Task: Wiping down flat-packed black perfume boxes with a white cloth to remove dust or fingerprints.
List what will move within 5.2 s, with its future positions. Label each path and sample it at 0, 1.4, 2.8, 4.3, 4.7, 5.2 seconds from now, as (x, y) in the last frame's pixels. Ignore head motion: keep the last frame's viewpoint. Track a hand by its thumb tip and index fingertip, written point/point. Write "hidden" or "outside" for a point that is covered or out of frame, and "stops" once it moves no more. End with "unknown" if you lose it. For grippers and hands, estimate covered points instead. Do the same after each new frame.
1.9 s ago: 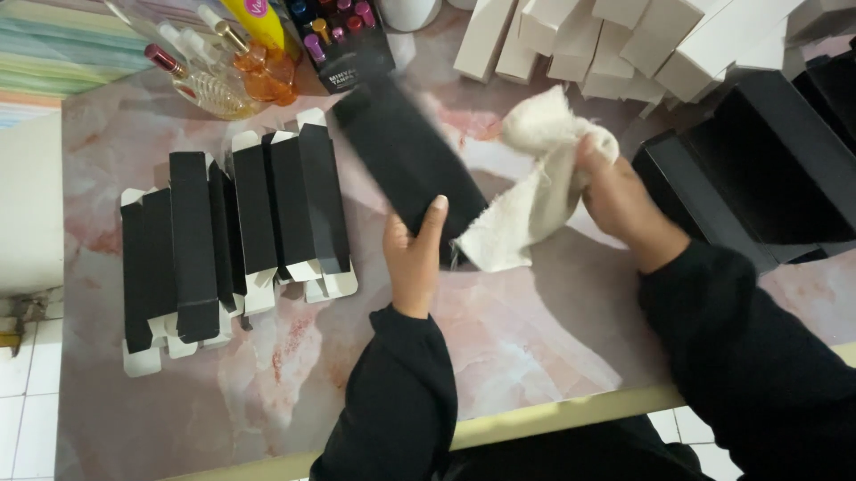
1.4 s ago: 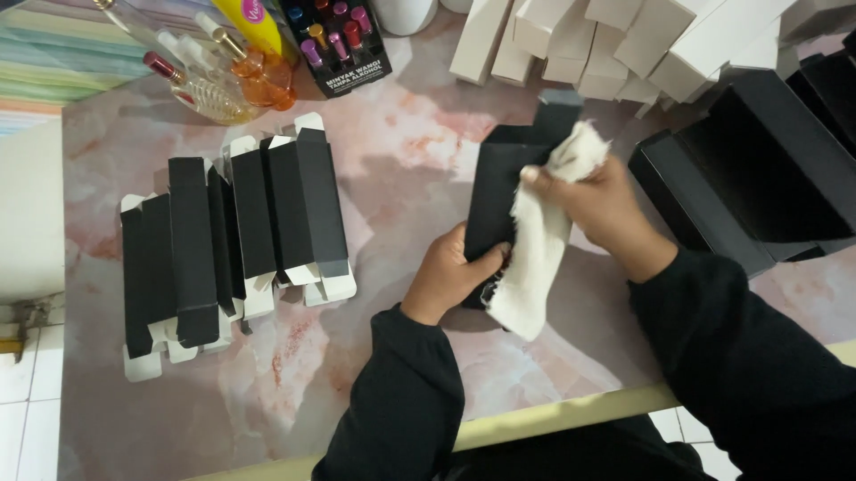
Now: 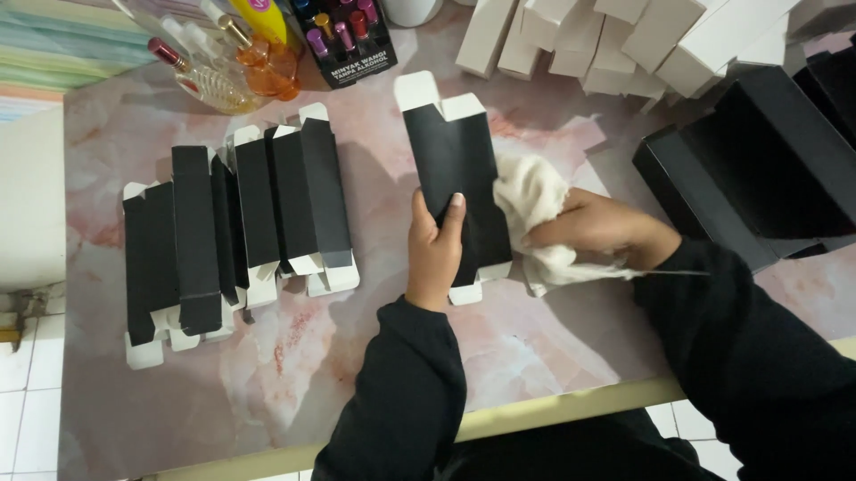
flat-packed black perfume box: (457, 191) (513, 209) (514, 218) (452, 188) (505, 212) (506, 195)
white cloth: (542, 220) (554, 189) (545, 215) (513, 267) (543, 217) (556, 211)
left hand: (457, 198)/(443, 180) (496, 223)/(499, 216) (496, 221)/(495, 230) (438, 201)/(444, 194) (495, 217)/(498, 204) (500, 216)/(498, 200)
right hand: (532, 258)/(508, 236) (539, 147)/(548, 142) (521, 181)/(529, 174) (486, 271)/(483, 251) (520, 170)/(525, 170) (536, 183)/(523, 182)

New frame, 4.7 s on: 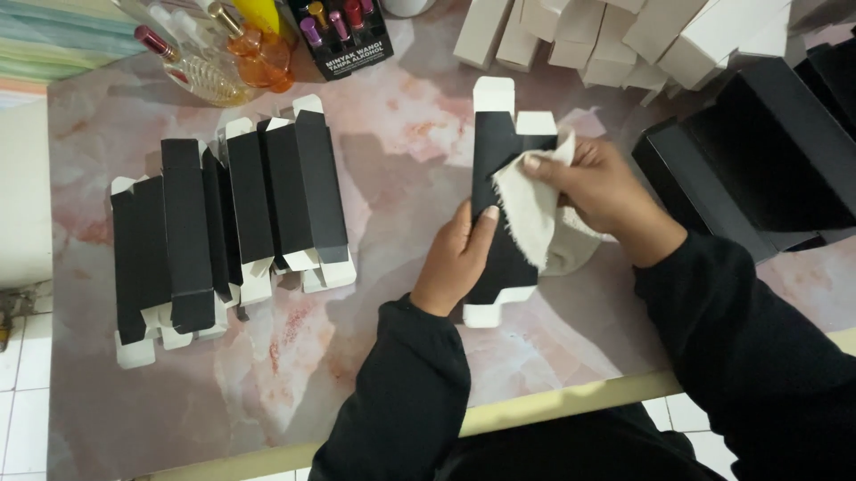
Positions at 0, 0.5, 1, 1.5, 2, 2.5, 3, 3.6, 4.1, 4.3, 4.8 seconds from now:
flat-packed black perfume box: (506, 204) (506, 187) (450, 163) (489, 175) (533, 204) (504, 177) (519, 198) (442, 161) (538, 210) (524, 196) (480, 173)
white cloth: (543, 210) (555, 204) (548, 167) (513, 220) (566, 164) (530, 229) (556, 174) (527, 224) (565, 169) (561, 161) (553, 172)
left hand: (495, 209)/(497, 197) (500, 209)/(498, 193) (450, 185)/(447, 179) (478, 199)/(470, 186) (506, 228)/(505, 234) (477, 214)/(482, 193) (492, 219)/(502, 214) (443, 198)/(451, 198) (512, 232)/(506, 243) (503, 199)/(550, 208) (477, 198)/(456, 177)
right hand: (521, 162)/(525, 162) (536, 176)/(523, 175) (577, 157)/(553, 141) (489, 208)/(494, 190) (549, 137)/(561, 132) (517, 213)/(516, 192) (546, 132)/(551, 139) (500, 209)/(513, 214) (556, 113)/(563, 121) (565, 114)/(566, 112) (542, 163)/(535, 156)

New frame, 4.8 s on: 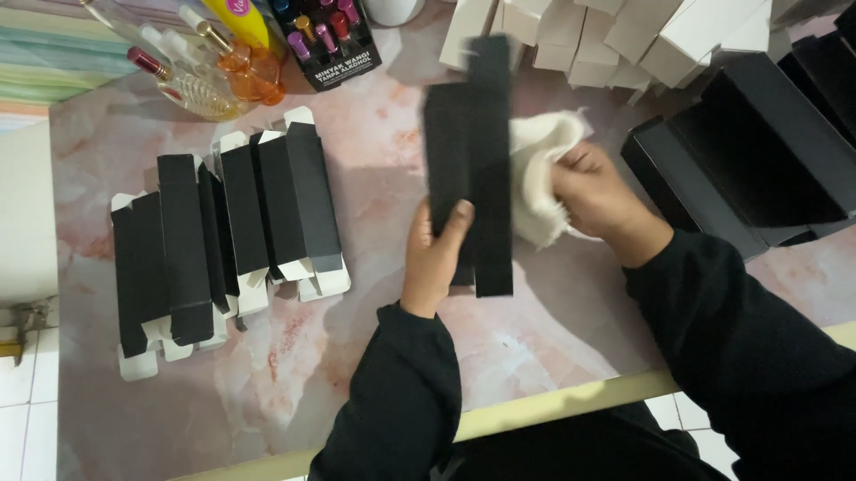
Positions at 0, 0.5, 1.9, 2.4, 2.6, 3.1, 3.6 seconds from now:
flat-packed black perfume box: (469, 178) (491, 182) (440, 164) (409, 184) (399, 186) (401, 200) (425, 186)
white cloth: (542, 174) (510, 219) (498, 230) (498, 234) (517, 197) (503, 209) (511, 239)
left hand: (466, 203)/(446, 182) (481, 215)/(467, 210) (441, 201)/(438, 186) (378, 200)/(454, 169) (374, 194)/(425, 169) (396, 186)/(409, 193) (453, 191)/(430, 182)
right hand: (531, 166)/(524, 159) (495, 220)/(494, 189) (483, 244)/(482, 222) (489, 230)/(500, 250) (504, 211)/(496, 191) (483, 218)/(461, 197) (484, 224)/(479, 189)

